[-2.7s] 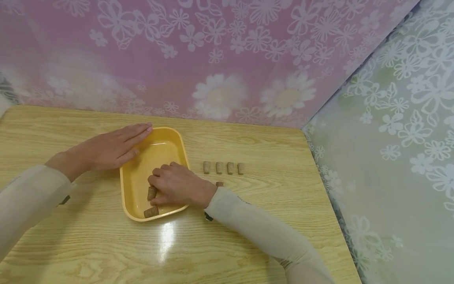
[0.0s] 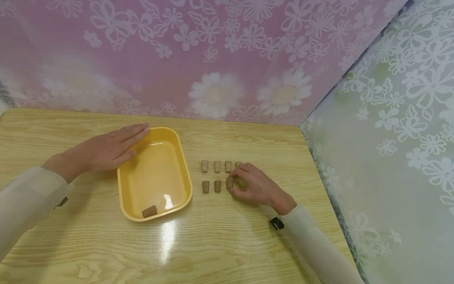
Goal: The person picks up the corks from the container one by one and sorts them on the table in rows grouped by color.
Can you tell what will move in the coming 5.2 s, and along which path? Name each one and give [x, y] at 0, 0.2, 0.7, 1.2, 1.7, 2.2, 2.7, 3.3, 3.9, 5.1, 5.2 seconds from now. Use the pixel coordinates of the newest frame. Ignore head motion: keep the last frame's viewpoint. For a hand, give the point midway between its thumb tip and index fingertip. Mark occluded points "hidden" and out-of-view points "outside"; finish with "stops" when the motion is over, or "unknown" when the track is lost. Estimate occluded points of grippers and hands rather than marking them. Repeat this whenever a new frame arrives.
right hand: [235, 184] [235, 186] [235, 187] [235, 188] [235, 188] [234, 188] [234, 187] [235, 182] [214, 169] [168, 194] [165, 196]

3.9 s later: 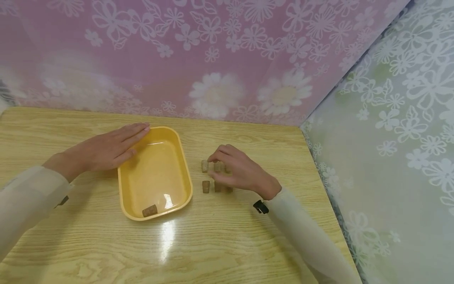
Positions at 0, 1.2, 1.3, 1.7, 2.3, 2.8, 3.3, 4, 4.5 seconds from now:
dark brown cork: [150, 211] [150, 211] [150, 211] [150, 211] [149, 211] [152, 194] [157, 188] stops
right hand: [215, 169] [168, 193] [166, 196] [160, 204] [158, 211] [160, 192] [161, 188] [166, 189] [166, 187]

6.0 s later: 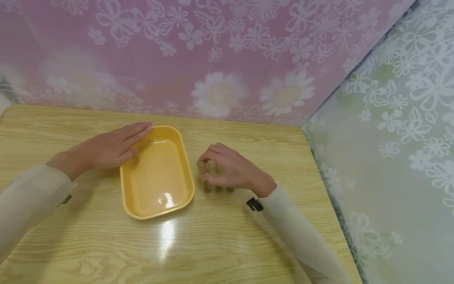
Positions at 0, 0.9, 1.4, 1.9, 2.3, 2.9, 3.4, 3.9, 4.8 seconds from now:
dark brown cork: [202, 167] [231, 171] [238, 175] [242, 178] [242, 182] [241, 185] stops
right hand: [208, 170] [235, 174] [242, 176] [247, 179] [248, 183] [246, 186] stops

